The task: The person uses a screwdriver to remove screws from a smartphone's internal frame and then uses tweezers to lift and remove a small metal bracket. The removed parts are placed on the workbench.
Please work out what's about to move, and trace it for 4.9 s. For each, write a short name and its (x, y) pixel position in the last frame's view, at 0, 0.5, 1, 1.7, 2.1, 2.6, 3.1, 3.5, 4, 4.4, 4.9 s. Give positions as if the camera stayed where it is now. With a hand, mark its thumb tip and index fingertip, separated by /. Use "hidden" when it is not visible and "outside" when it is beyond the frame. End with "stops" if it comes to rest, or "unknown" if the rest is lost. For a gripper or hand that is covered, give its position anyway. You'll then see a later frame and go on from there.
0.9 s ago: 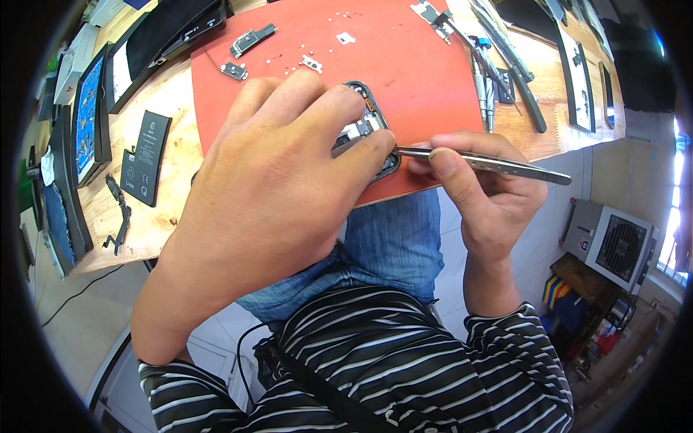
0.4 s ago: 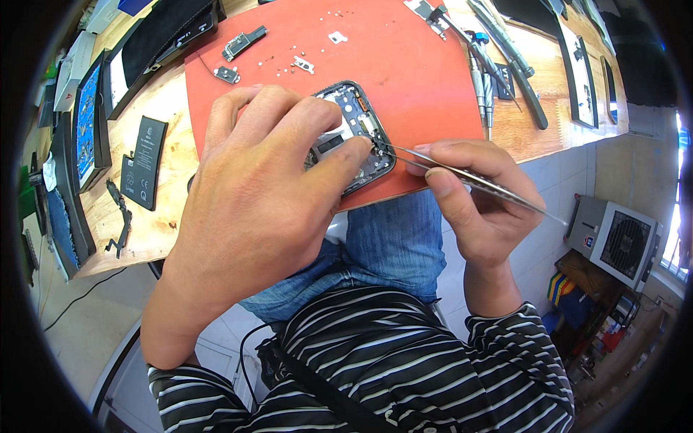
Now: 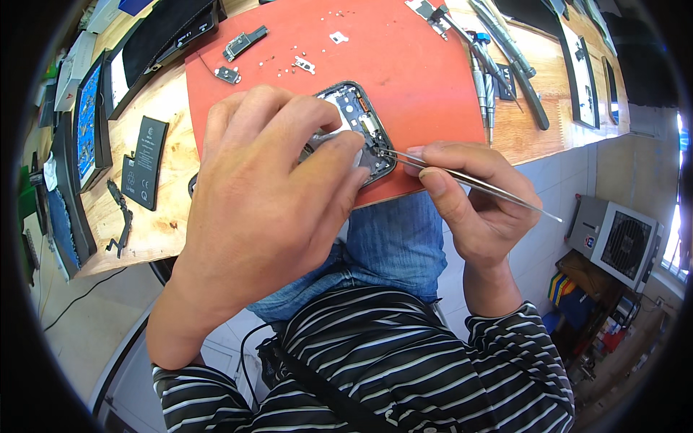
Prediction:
metal tweezers: (473, 182) (478, 183) (480, 175) (475, 175) (475, 174) (476, 178) (481, 174) (482, 172) (484, 171) (481, 168) (481, 166)
left hand: (340, 175)/(356, 142) (361, 153)/(382, 133) (348, 151)/(355, 138) (349, 155)/(355, 142) (352, 157)/(356, 141) (330, 165)/(375, 139) (316, 172)/(369, 140) (316, 173)/(375, 135) (307, 181)/(360, 149) stops
right hand: (422, 177)/(426, 152) (425, 175)/(425, 153) (421, 166)/(431, 146) (422, 167)/(426, 144) (424, 165)/(426, 144) (420, 172)/(422, 147) (428, 163)/(434, 142) (434, 162)/(437, 138) (426, 167)/(438, 136) (428, 162)/(434, 138) (432, 158)/(436, 136)

